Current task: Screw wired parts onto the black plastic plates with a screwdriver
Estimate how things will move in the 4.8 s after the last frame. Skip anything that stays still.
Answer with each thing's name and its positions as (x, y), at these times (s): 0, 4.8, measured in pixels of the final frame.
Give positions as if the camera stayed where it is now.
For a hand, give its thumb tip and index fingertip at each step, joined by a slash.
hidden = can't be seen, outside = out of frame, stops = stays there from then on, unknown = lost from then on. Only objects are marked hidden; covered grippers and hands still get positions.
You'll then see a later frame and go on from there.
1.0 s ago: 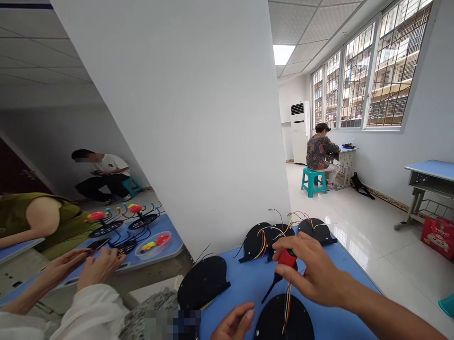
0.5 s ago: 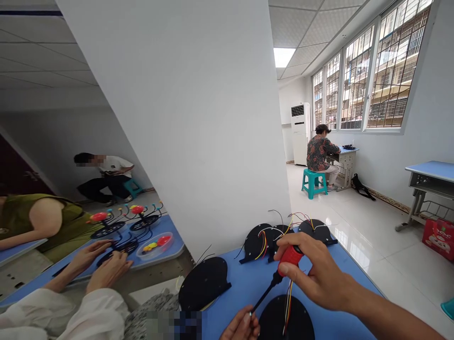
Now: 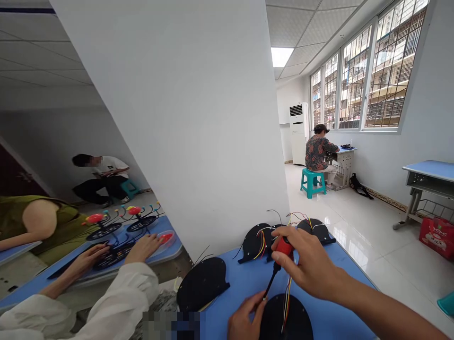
red-handled screwdriver: (279, 261) (300, 269)
right hand: (275, 251)/(270, 238) (307, 258)/(298, 247)

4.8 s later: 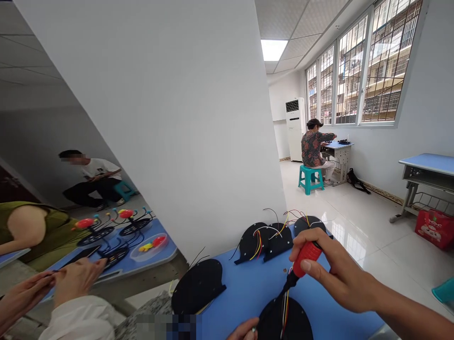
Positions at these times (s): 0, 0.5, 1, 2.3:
red-handled screwdriver: (295, 274) (298, 269) (304, 278) (298, 279)
right hand: (302, 262)/(293, 250) (304, 248)/(298, 241) (302, 280)/(293, 276) (287, 292)/(275, 264)

